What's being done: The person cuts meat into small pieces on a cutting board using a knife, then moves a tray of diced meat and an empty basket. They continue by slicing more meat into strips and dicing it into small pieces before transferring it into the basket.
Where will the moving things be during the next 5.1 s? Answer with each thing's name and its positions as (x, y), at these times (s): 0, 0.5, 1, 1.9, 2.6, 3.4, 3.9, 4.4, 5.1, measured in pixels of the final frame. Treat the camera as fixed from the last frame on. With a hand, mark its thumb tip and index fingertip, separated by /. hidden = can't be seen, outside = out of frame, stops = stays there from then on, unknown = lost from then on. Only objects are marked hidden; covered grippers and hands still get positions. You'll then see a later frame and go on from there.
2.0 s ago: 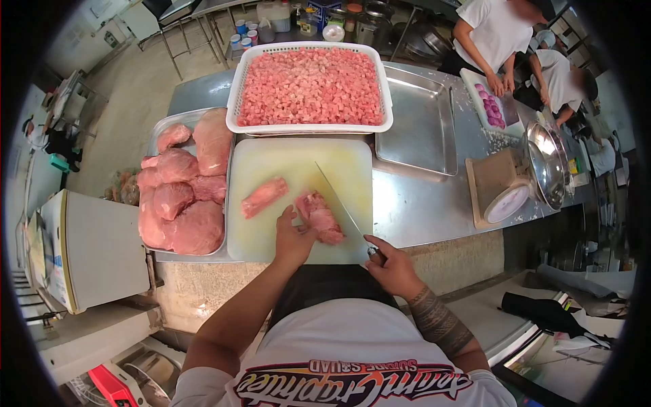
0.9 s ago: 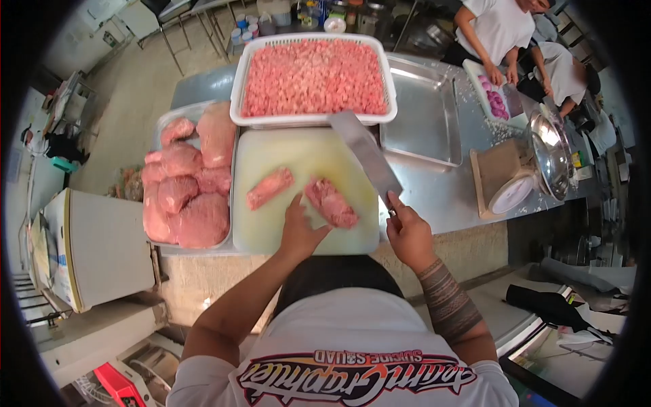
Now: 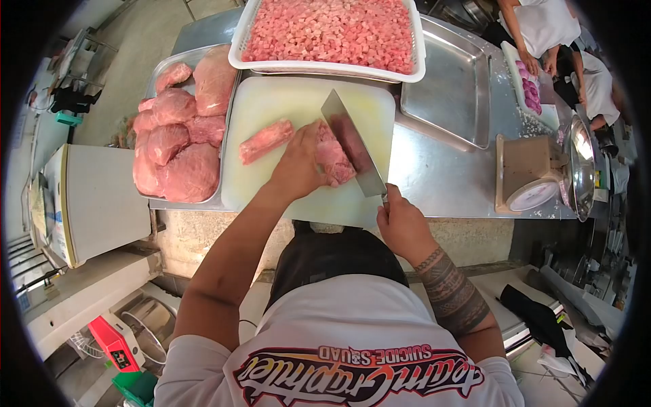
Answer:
steel cleaver: (357, 150) (358, 164) (324, 125) (337, 134) (327, 140) (324, 144) (403, 167) (390, 154) (364, 144)
left hand: (329, 176)/(317, 122) (322, 162)/(316, 130) (323, 164)/(314, 133) (320, 162)/(312, 135) (321, 161)/(314, 139) (316, 162)/(311, 148) (323, 181)/(338, 146) (353, 163)/(337, 133) (263, 151)/(243, 127)
right hand: (383, 209)/(387, 188) (393, 233)/(396, 220) (361, 181)/(361, 172) (373, 198)/(375, 186) (363, 199)/(366, 191) (355, 204)/(357, 194) (401, 236)/(412, 223) (397, 217)/(404, 206) (400, 205)/(402, 193)

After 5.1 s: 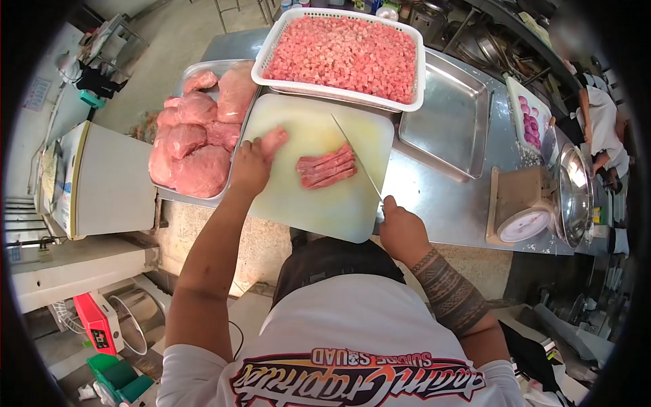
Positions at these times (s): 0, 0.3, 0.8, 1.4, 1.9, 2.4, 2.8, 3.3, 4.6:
steel cleaver: (360, 163) (358, 162) (344, 160) (327, 141) (321, 136) (317, 137) (317, 138) (312, 143) (303, 154)
narrow oblong piece of raw meat: (267, 148) (253, 149) stops
left hand: (271, 161)/(256, 136) (329, 184)/(313, 147) (323, 169)/(306, 145) (323, 168)/(319, 151) (325, 170)/(318, 151) (320, 176)/(314, 151) (318, 176)/(312, 151) (305, 162)/(307, 152) (292, 161)/(296, 156)
right hand: (387, 222)/(390, 211) (382, 224)/(385, 213) (372, 215)/(375, 205) (357, 191)/(359, 183) (348, 185)/(350, 176) (343, 188)/(346, 175) (342, 187)/(346, 176) (339, 192)/(342, 180) (320, 218)/(325, 208)

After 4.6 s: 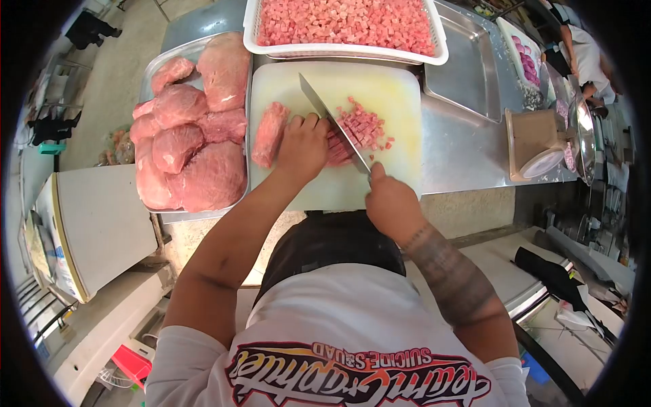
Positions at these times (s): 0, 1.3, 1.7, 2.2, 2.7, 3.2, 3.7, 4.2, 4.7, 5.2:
steel cleaver: (338, 127) (324, 126) (324, 139) (328, 151) (328, 155) (321, 134) (313, 139) (312, 137) (308, 130) (320, 139)
left hand: (320, 137)/(322, 130) (309, 141)/(312, 133) (310, 144)/(312, 136) (309, 148)/(311, 138) (304, 149)/(308, 140) (306, 152)/(310, 144) (304, 152)/(308, 149) (303, 154)/(304, 153) (302, 159)/(303, 156) (313, 173)/(312, 164)
right hand: (376, 195)/(379, 183) (363, 185)/(364, 175) (364, 205)/(364, 197) (366, 222)/(367, 214) (366, 230)/(369, 222) (355, 197)/(357, 186) (347, 205)/(349, 195) (344, 202)/(346, 190) (335, 194)/(338, 184) (346, 197)/(354, 187)

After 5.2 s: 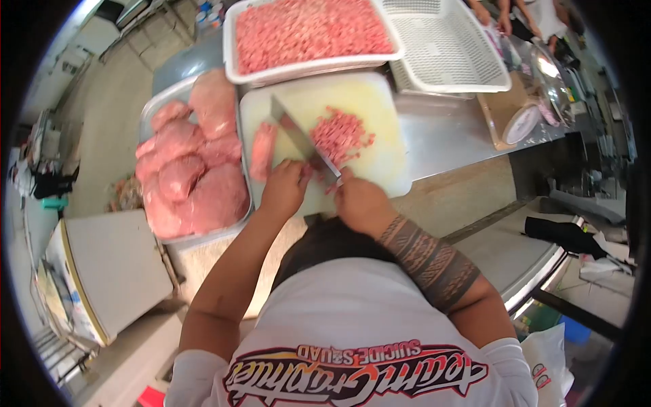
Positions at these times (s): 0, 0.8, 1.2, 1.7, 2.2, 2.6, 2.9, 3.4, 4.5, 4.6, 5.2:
steel cleaver: (307, 144) (300, 136) (301, 139) (297, 138) (296, 142) (348, 111) (354, 122) (354, 141) (350, 177) (346, 181) (366, 132)
left hand: (308, 178)/(305, 171) (304, 169)/(306, 165) (302, 170)/(303, 167) (301, 168)/(302, 166) (302, 168)/(302, 167) (301, 175)/(301, 163) (324, 171)/(316, 159) (297, 169)/(290, 163) (330, 182)/(323, 183) (331, 183)/(325, 183) (341, 181)/(325, 161)
right hand: (340, 191)/(346, 182) (336, 185)/(338, 172) (337, 188)/(338, 178) (331, 188)/(336, 176) (334, 191)/(337, 181) (381, 174)/(387, 167) (394, 178)/(399, 171) (411, 176)/(411, 166) (408, 193)/(407, 181) (403, 194)/(401, 182) (425, 153)/(424, 143)

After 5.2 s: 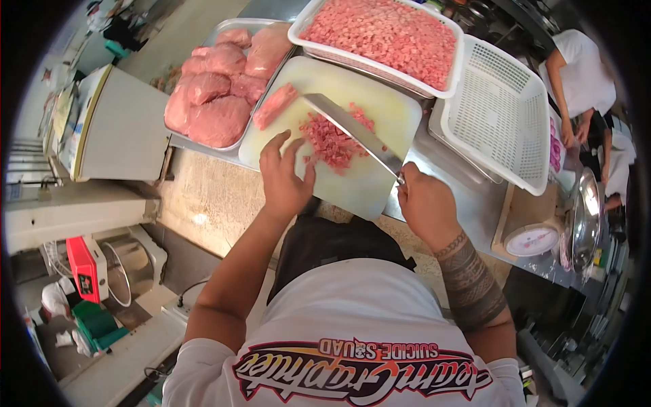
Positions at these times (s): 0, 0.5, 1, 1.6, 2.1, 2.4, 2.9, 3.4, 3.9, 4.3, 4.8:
steel cleaver: (357, 136) (369, 166) (396, 168) (351, 144) (385, 75) (401, 176) (397, 149) (364, 125) (367, 125) (377, 172) (362, 150)
thick chunk of raw meat: (336, 137) (341, 124) (352, 138) (352, 129) (394, 31) hidden hidden hidden hidden hidden hidden
narrow oblong piece of raw meat: (276, 106) (276, 106) (276, 106) (276, 106) (276, 106) (276, 106) (276, 106) (276, 106) (276, 106) (276, 106) (289, 114)
left hand: (310, 164)/(304, 137) (338, 164)/(348, 127) (344, 172)/(361, 126) (348, 164)/(359, 129) (401, 33)/(407, 15) (342, 107)/(352, 71) (371, 124)/(381, 88) (365, 159)/(362, 120) (394, 24)/(395, 1) (353, 85)/(353, 49) (283, 112)/(282, 100)
right hand: (402, 190)/(406, 180) (419, 211)/(414, 190) (385, 210)/(387, 206) (325, 190)/(328, 183) (385, 117)/(381, 115) (388, 219)/(389, 211) (382, 189)/(383, 192) (335, 172)/(342, 174) (355, 189)/(359, 191) (368, 225)/(377, 219) (370, 202)/(383, 171)

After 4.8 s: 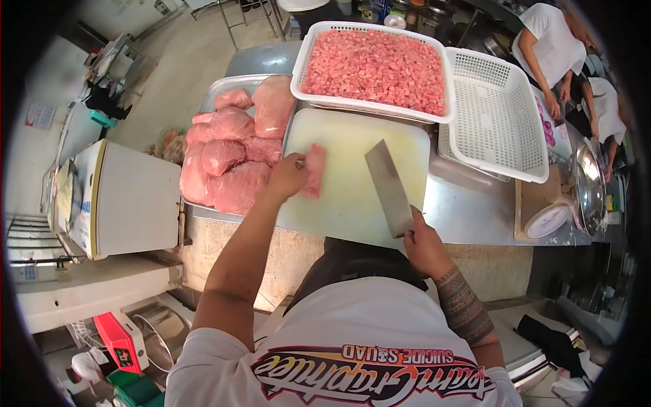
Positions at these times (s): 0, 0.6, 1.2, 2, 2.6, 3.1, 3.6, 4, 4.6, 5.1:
steel cleaver: (391, 191) (366, 176) (365, 178) (364, 181) (360, 179) (355, 171) (345, 164) (356, 183) (351, 157) (420, 186)
narrow oblong piece of raw meat: (313, 170) (358, 187) (359, 188) (360, 181) (361, 179) (359, 182) (361, 180) (364, 181) (358, 191) (376, 185)
left hand: (306, 169)/(301, 156) (350, 190)/(345, 164) (349, 190)/(344, 164) (348, 191)/(342, 167) (348, 190)/(340, 169) (348, 192)/(342, 173) (347, 192)/(342, 175) (345, 192)/(340, 181) (349, 192)/(342, 177) (370, 200)/(385, 177)
right hand: (409, 236)/(413, 206) (395, 226)/(387, 186) (398, 238)/(385, 193) (398, 241)/(385, 196) (398, 239)/(383, 195) (386, 220)/(375, 183) (376, 211)/(366, 175) (394, 238)/(378, 193) (378, 195)/(373, 160) (424, 232)/(429, 223)

